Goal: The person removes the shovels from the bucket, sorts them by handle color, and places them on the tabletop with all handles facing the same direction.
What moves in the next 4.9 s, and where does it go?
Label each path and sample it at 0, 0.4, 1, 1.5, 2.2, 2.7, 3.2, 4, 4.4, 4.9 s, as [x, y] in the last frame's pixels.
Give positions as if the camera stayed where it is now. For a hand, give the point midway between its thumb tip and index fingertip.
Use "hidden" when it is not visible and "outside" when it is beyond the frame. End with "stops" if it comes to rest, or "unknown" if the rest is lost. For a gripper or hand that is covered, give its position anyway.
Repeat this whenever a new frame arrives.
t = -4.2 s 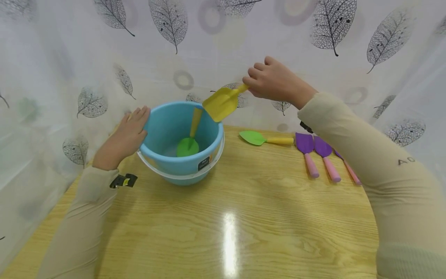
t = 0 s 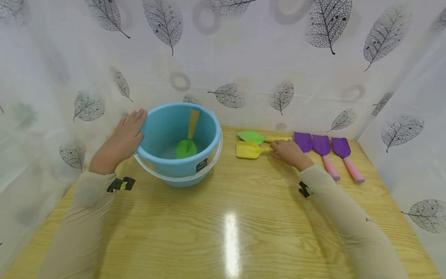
right hand: [273, 153] [271, 153] [271, 154] [272, 154] [273, 154] [273, 154] [271, 145] [256, 118] [245, 113] [226, 106]

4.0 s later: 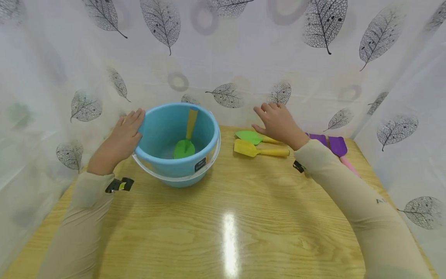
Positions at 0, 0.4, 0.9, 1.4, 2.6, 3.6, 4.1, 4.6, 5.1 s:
green toy shovel with yellow handle: [188, 139] [188, 139] [188, 139] [188, 139] [187, 139] [186, 139] [186, 139] [185, 135] [187, 128]
right hand: [254, 118] [243, 113] [224, 105] [200, 111] [182, 126] [187, 133] [186, 132] [185, 125] [193, 115]

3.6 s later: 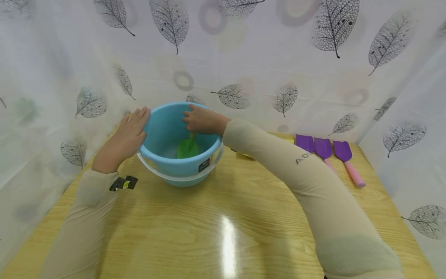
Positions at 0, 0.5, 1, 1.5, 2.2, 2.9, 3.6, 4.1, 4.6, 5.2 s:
green toy shovel with yellow handle: [191, 139] [191, 139] [190, 135] [193, 128] [196, 117] [198, 114] [217, 112] [237, 114] [251, 119] [257, 124]
right hand: [192, 133] [191, 132] [191, 124] [199, 115] [212, 109] [216, 108] [236, 110] [254, 113] [268, 120] [272, 126]

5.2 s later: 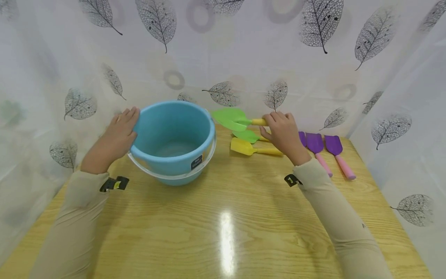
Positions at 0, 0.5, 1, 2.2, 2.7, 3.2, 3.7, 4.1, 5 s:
green toy shovel with yellow handle: [247, 121] [251, 127] [253, 132] [256, 144] [258, 151] [259, 156] [260, 160] [261, 162] [262, 163]
right hand: [263, 123] [265, 128] [267, 133] [268, 146] [271, 151] [272, 156] [272, 161] [273, 164] [274, 166]

